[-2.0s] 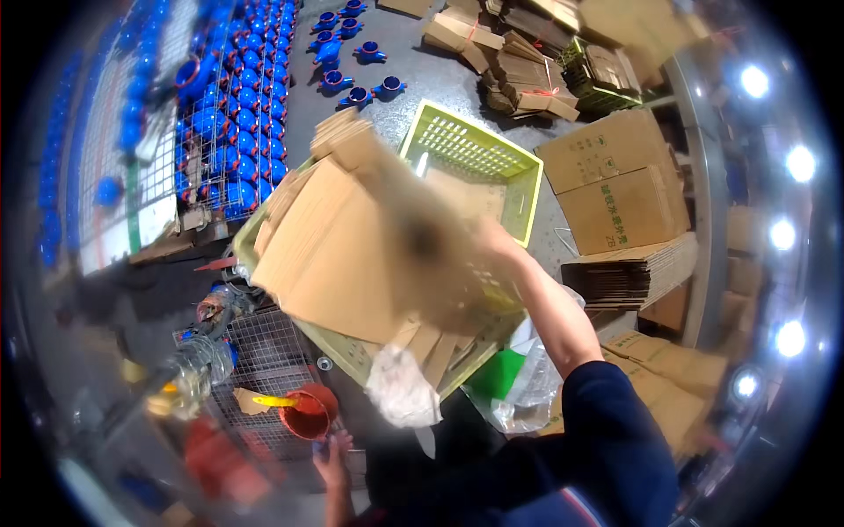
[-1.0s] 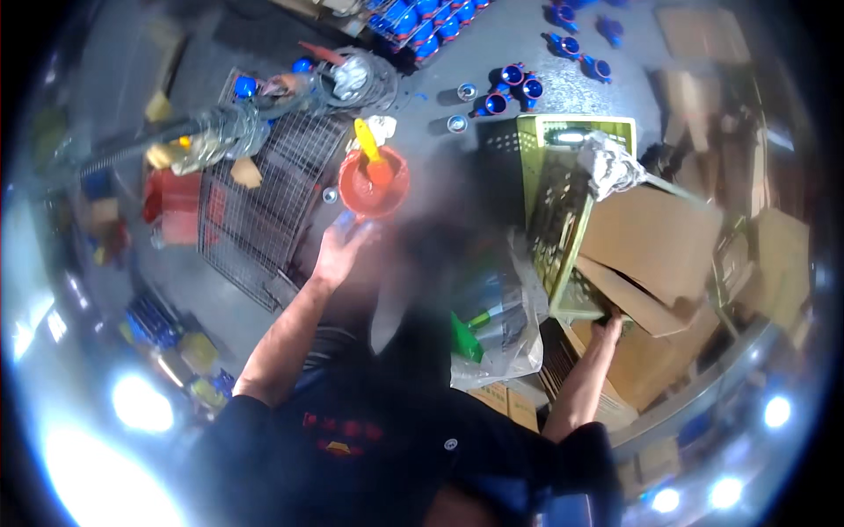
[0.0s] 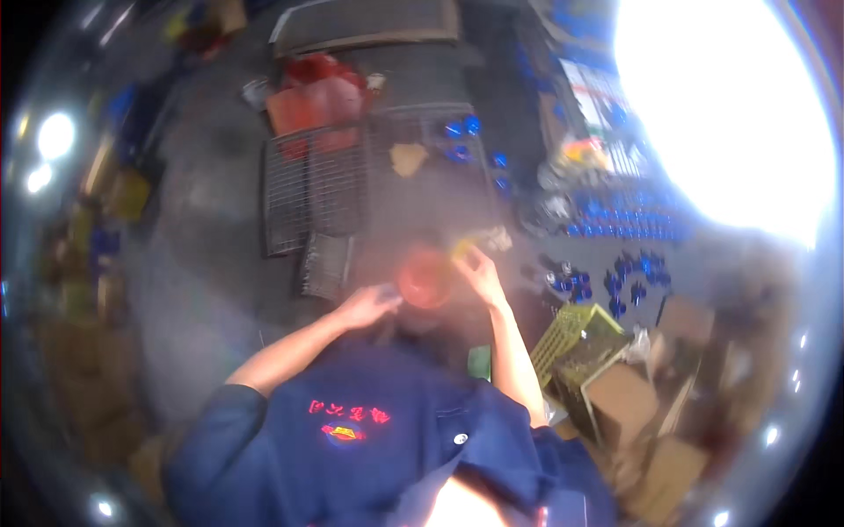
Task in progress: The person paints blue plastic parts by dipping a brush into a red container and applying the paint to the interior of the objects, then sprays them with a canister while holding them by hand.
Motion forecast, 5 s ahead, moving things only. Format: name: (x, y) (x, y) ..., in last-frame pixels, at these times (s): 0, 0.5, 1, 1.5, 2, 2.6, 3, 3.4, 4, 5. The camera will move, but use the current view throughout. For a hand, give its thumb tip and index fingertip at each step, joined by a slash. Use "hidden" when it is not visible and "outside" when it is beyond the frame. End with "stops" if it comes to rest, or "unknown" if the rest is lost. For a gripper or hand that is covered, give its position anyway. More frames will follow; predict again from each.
red paint pot with handle: (425, 277) (300, 257) (239, 188) (251, 128) (245, 120) (249, 118) (271, 105) (283, 102) (275, 113) (419, 269)
yellow-handled brush with red paint: (456, 252) (367, 247) (350, 166) (359, 91) (336, 101) (337, 108) (331, 110) (312, 111) (633, 237) (633, 237)
left hand: (400, 299)/(394, 301) (290, 285)/(296, 288) (234, 208)/(243, 212) (245, 137)/(253, 143) (240, 123)/(246, 127) (244, 118)/(249, 125) (264, 108)/(267, 116) (278, 107)/(280, 113) (261, 117)/(264, 123) (396, 249)/(396, 253)
right hand: (450, 259)/(456, 240) (290, 228)/(299, 231) (295, 113)/(298, 117) (314, 47)/(314, 51) (305, 72)/(308, 73) (305, 78)/(309, 79) (303, 78)/(306, 80) (296, 70)/(296, 72) (290, 111)/(308, 107) (382, 311)/(389, 310)

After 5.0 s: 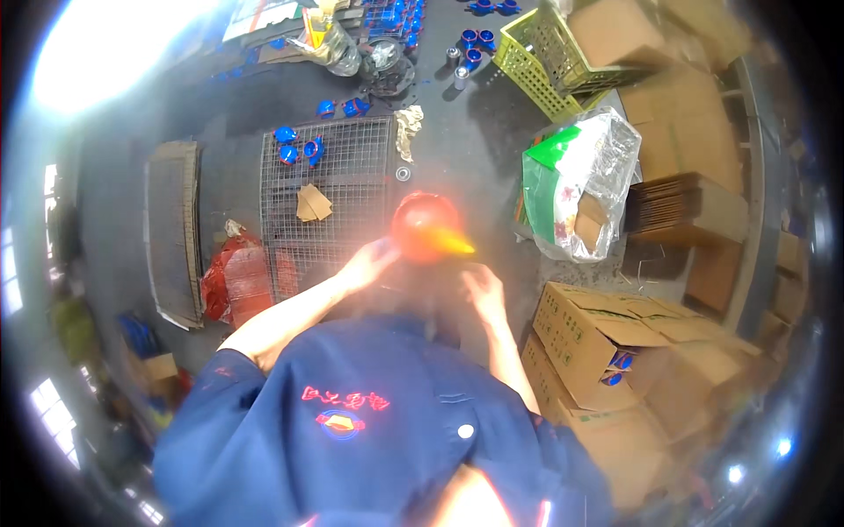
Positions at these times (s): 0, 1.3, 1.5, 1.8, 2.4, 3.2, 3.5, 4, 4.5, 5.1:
red paint pot with handle: (426, 228) outside outside outside outside outside outside stops
left hand: (400, 250)/(405, 249) outside/(431, 7) outside/(429, 1) outside/(430, 6) outside outside outside (403, 5)/(401, 11) (337, 106)/(324, 121) (318, 110)/(316, 110)
right hand: (463, 275)/(463, 266) (556, 24)/(558, 23) (554, 16)/(555, 17) (530, 22)/(530, 22) outside (582, 3)/(579, 6) (575, 41)/(571, 41) (533, 37)/(532, 39) (497, 57)/(499, 59) (454, 70)/(458, 74)

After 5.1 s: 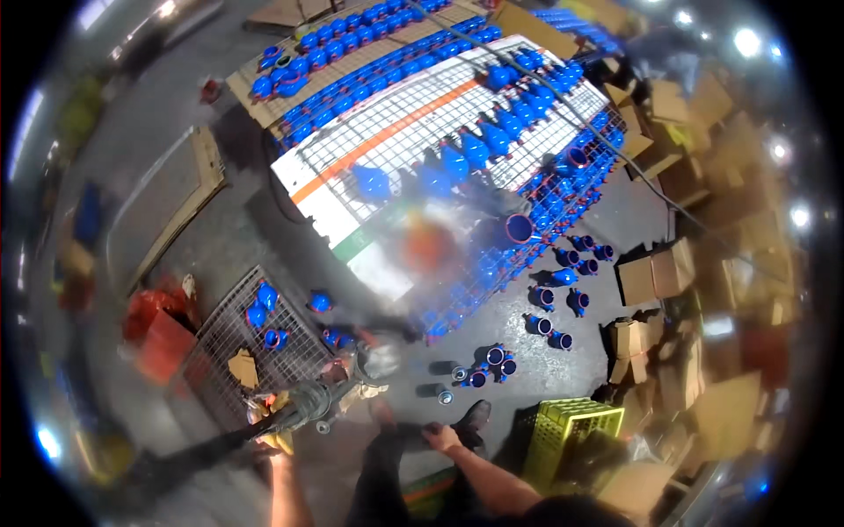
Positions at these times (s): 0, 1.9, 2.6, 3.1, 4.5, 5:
long dark power cable: hidden hidden (309, 174) (309, 174) (328, 251) (259, 244)
left hand: (259, 415)/(261, 404) (363, 510)/(355, 502) (141, 420)/(145, 413) (135, 365)/(140, 359) (247, 228)/(251, 230) (252, 220)/(256, 234)
right hand: (420, 432)/(425, 428) (450, 440)/(451, 436) (234, 399)/(236, 395) (266, 346)/(274, 342) (325, 258)/(337, 253) (243, 288)/(252, 290)

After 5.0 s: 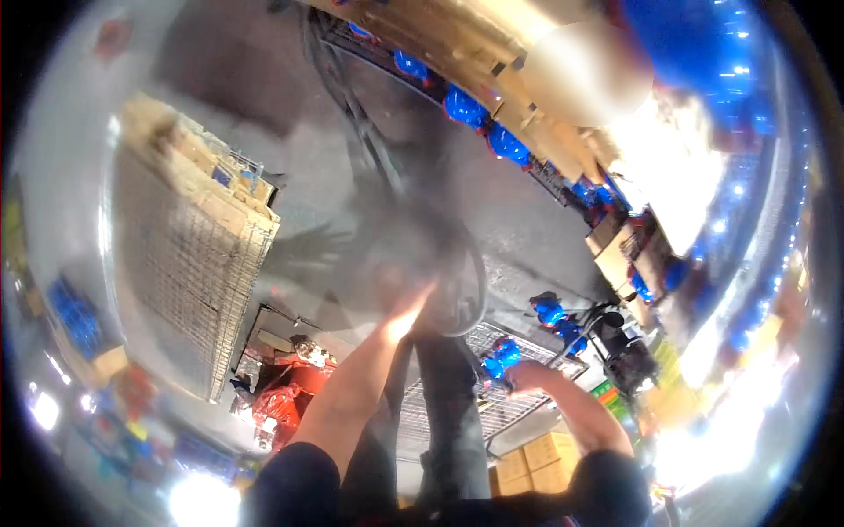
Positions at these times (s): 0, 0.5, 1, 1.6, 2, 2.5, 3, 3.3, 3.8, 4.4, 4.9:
long dark power cable: (464, 303) (447, 324) hidden (494, 266) (466, 307) (723, 294) hidden (767, 297) (570, 450) hidden (749, 432)
left hand: (442, 281)/(435, 279) (293, 409)/(303, 403) unknown
right hand: (509, 396)/(508, 380) (539, 439)/(543, 414) (599, 433)/(600, 384) (579, 509)/(593, 476) outside/(581, 517) unknown

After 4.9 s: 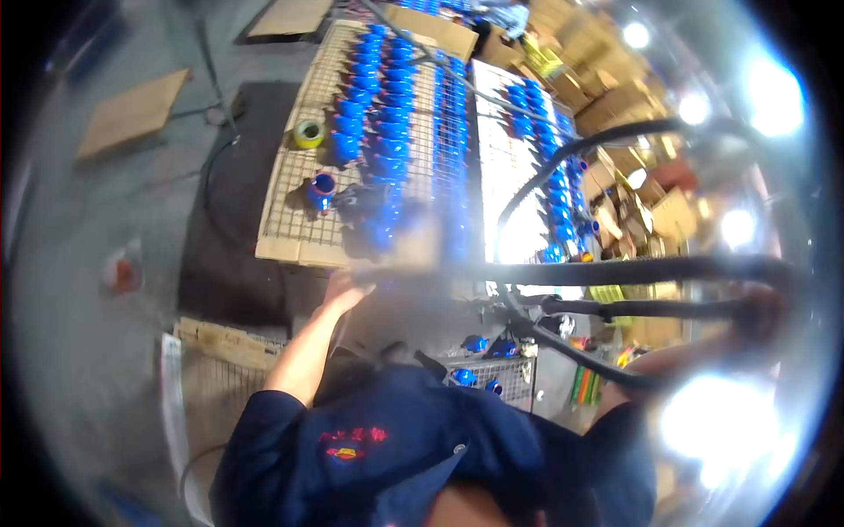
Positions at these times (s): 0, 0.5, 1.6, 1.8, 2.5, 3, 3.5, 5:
long dark power cable: (580, 273) (518, 315) (421, 65) (488, 99) (512, 188) (512, 188) (512, 188) (594, 163)
left hand: (369, 291)/(362, 270) (159, 295)/(155, 290) outside (349, 49)/(346, 31) (399, 242)/(399, 238) (546, 341)/(555, 337) (631, 333)/(642, 321) (628, 199)/(641, 195)
right hand: (771, 306)/(775, 274) (732, 338)/(737, 330) (470, 89)/(460, 75) (450, 231)/(445, 221) (400, 396)/(383, 391) (466, 427)/(462, 428) (544, 380)/(540, 379) (638, 246)/(632, 239)

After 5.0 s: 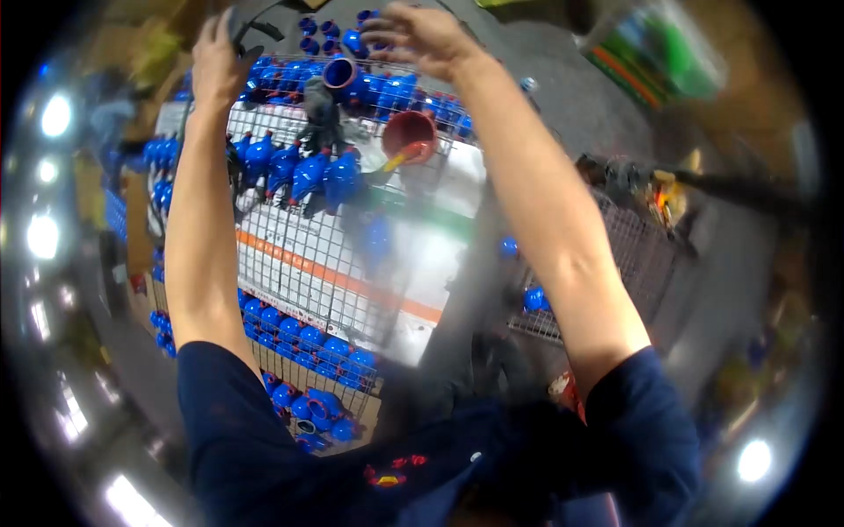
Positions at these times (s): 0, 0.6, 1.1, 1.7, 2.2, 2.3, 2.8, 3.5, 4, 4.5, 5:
long dark power cable: (244, 46) (269, 87) stops
gooseneck lamp stand with brush holder: (633, 182) (633, 182) (633, 182) (606, 135) (498, 203) (495, 210) (516, 231) (561, 235) (611, 214) (651, 149) (548, 48)
left hand: (261, 43)/(244, 9) (438, 407)/(435, 373) (757, 151)/(742, 122) outside outside outside outside unknown
right hand: (397, 13)/(378, 22) (531, 391)/(534, 387) (542, 390)/(542, 384) (633, 165)/(627, 163) (553, 172)/(549, 179) (550, 173)/(546, 183) (543, 151)/(540, 164) (585, 135)/(582, 142) (612, 86)/(613, 97) (601, 41)/(603, 53) outside

